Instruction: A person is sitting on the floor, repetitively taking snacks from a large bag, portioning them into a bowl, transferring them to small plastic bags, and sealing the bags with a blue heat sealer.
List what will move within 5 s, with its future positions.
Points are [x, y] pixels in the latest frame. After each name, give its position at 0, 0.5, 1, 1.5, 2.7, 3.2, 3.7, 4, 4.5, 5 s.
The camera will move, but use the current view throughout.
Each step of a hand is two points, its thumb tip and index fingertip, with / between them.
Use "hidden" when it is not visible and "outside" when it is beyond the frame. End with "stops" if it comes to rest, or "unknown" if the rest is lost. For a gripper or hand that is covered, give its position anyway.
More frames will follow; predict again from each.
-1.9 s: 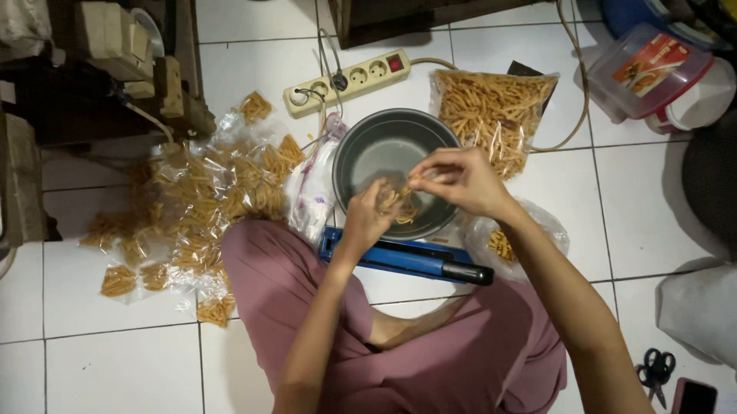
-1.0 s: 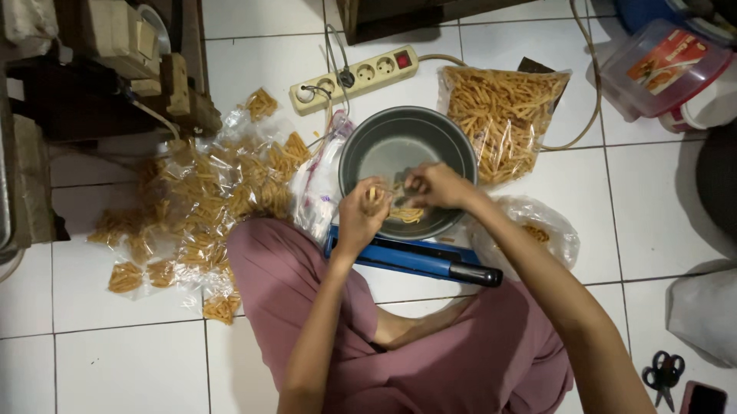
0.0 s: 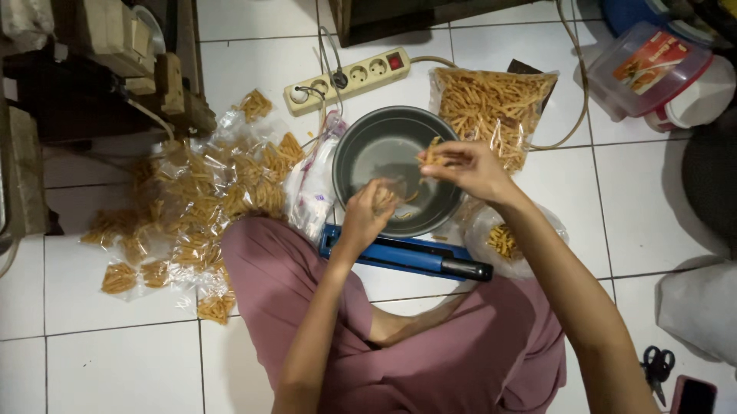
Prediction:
small clear plastic snack bag: [386, 195] [390, 194] [392, 194] [393, 195] [374, 190] [391, 197] [394, 206] [395, 210] [392, 198] [387, 206]
bunch of orange snack sticks: [433, 155] [421, 177] hidden hidden hidden hidden hidden hidden hidden hidden
left hand: [397, 202]/[392, 181] [403, 207]/[395, 180] [405, 206]/[397, 180] [405, 205]/[401, 178] [385, 194]/[376, 174] [407, 205]/[400, 178] [415, 215]/[407, 186] [413, 223]/[410, 185] [406, 210]/[401, 176] [407, 225]/[407, 197]
right hand: [423, 177]/[424, 152] [406, 193]/[409, 180] [405, 193]/[407, 188] [407, 194]/[409, 189] [416, 170]/[409, 158] [403, 188]/[409, 184] [402, 195]/[410, 194] [399, 205]/[405, 207] [408, 186]/[412, 183] [416, 200]/[414, 192]

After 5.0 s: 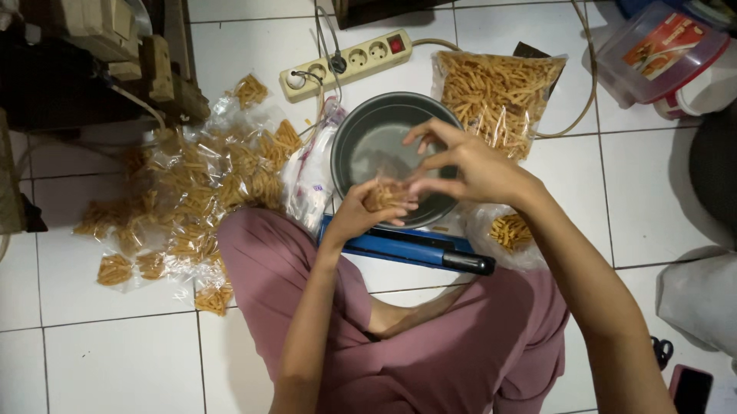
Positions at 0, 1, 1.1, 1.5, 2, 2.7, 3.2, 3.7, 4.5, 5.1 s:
small clear plastic snack bag: [387, 197] [390, 194] [391, 195] [391, 195] [352, 190] [354, 190] [365, 192] [382, 192] [399, 193] [370, 182]
orange snack stick: hidden hidden hidden hidden [387, 177] [394, 175] [399, 174] [429, 156] hidden hidden
left hand: [407, 216]/[407, 187] [409, 204]/[406, 177] [408, 200]/[404, 178] [418, 210]/[411, 185] [380, 195]/[367, 183] [381, 196]/[370, 187] [392, 198]/[384, 190] [398, 203]/[393, 190] [428, 212]/[415, 198] [398, 189]/[392, 170]
right hand: [416, 191]/[415, 183] [409, 209]/[410, 187] [411, 200]/[410, 184] [417, 189]/[411, 187] [402, 190]/[399, 174] [386, 191]/[385, 187] [412, 183]/[407, 173] [437, 168]/[430, 149] [417, 180]/[410, 173] [428, 147]/[421, 147]

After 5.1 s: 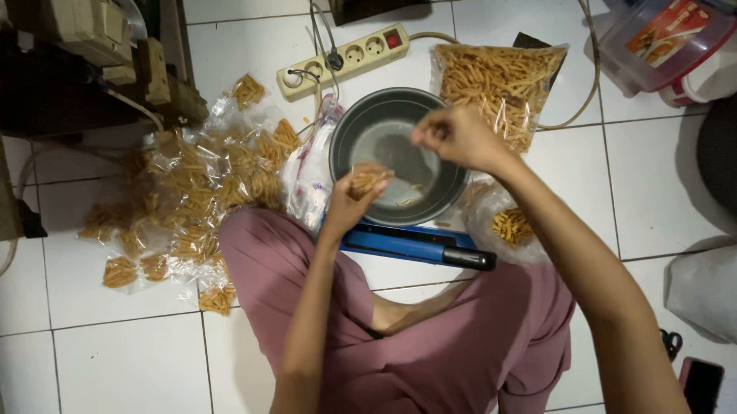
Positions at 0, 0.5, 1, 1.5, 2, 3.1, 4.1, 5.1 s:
small clear plastic snack bag: [367, 181] [352, 175] [346, 177] [351, 179] [365, 184] [362, 182] [361, 182] [395, 180]
left hand: [396, 187]/[390, 168] [379, 187]/[356, 152] [375, 187]/[353, 152] [377, 189]/[359, 155] [390, 199]/[383, 166] [394, 190]/[382, 166] [387, 193]/[378, 162] [394, 175]/[397, 166]
right hand: [425, 144]/[418, 144] [407, 199]/[405, 188] [383, 196]/[372, 176] [391, 196]/[396, 203] [417, 161]/[413, 148] [403, 141]/[405, 134] [409, 169]/[410, 161] [409, 178]/[421, 175]

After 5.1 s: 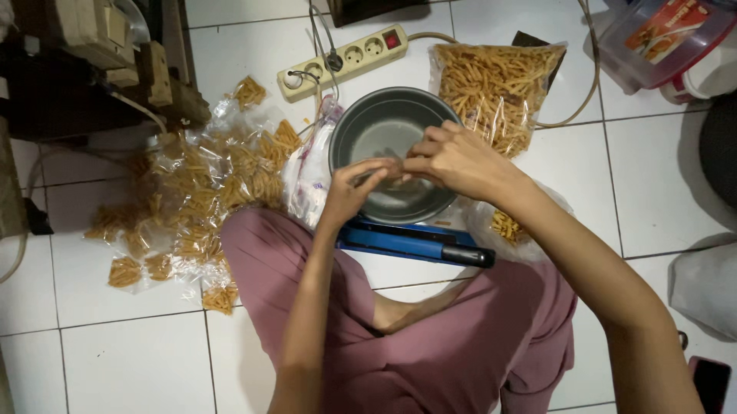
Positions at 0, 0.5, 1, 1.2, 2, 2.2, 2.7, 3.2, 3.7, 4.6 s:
small clear plastic snack bag: [391, 177] [391, 168] [390, 179] [391, 179] [395, 182] [397, 181] [365, 167] [320, 189] [374, 200] [414, 208]
left hand: [391, 172]/[394, 163] [380, 160]/[387, 160] [386, 166]/[393, 166] [385, 166]/[393, 165] [417, 194]/[407, 173] [416, 198]/[402, 173] [388, 171]/[372, 155] [338, 193]/[317, 203] [385, 211]/[374, 186] [416, 204]/[412, 185]
right hand: [405, 174]/[417, 171] [409, 182]/[412, 161] [401, 191]/[406, 182] [403, 191]/[410, 181] [410, 175]/[412, 173] [415, 170]/[419, 168] [414, 140]/[413, 117] [379, 184]/[377, 186] [424, 174]/[431, 130] [437, 199]/[436, 198]

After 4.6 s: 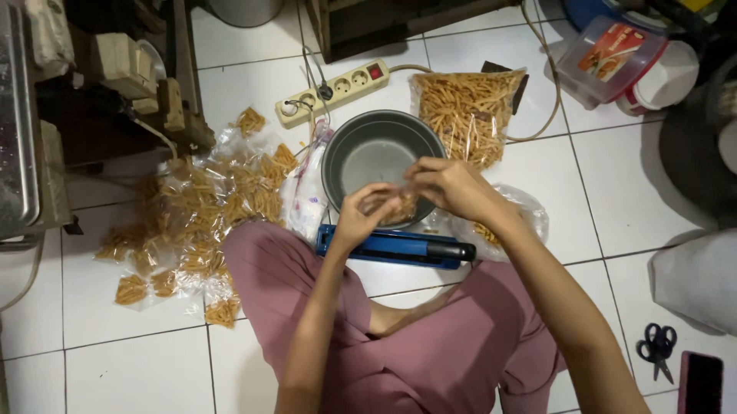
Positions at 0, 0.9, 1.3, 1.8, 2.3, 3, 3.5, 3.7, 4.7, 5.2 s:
small clear plastic snack bag: [398, 205] [394, 200] [394, 198] [392, 249] [398, 316] [410, 278] [414, 279] [415, 278] [416, 273] [418, 271]
left hand: [400, 202]/[396, 186] [385, 185]/[388, 181] [387, 181]/[391, 178] [390, 241]/[387, 234] [394, 296]/[396, 291] [424, 283]/[419, 272] [419, 271]/[418, 265] [422, 271]/[421, 264] [423, 266]/[420, 263] [422, 260]/[420, 264]
right hand: [417, 195]/[416, 193] [407, 207]/[411, 200] [394, 204]/[402, 189] [390, 237]/[391, 237] [396, 309]/[400, 303] [408, 274]/[407, 265] [407, 265]/[420, 271] [419, 263]/[419, 263] [443, 234]/[432, 231] [444, 235]/[430, 228]

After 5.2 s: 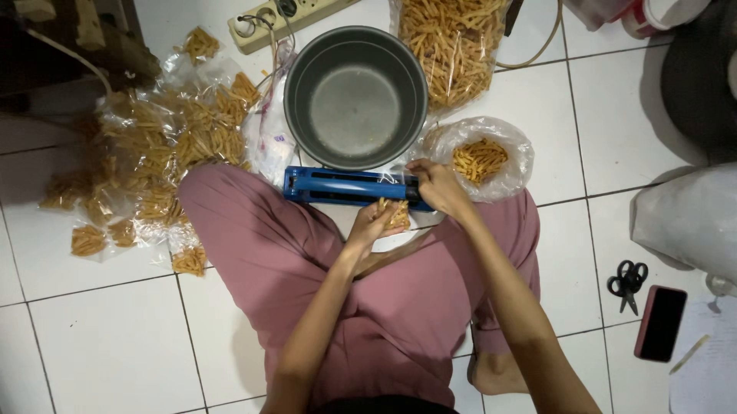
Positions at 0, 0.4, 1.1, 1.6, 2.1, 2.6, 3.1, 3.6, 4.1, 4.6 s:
left hand: [399, 203]/[397, 206] [398, 200]/[398, 206] [399, 212]/[392, 210] [395, 210]/[389, 208] [393, 209]/[383, 203] [405, 208]/[396, 205] [409, 206]/[400, 209] [411, 211]/[401, 212] [396, 207]/[390, 207] [401, 204]/[394, 204]

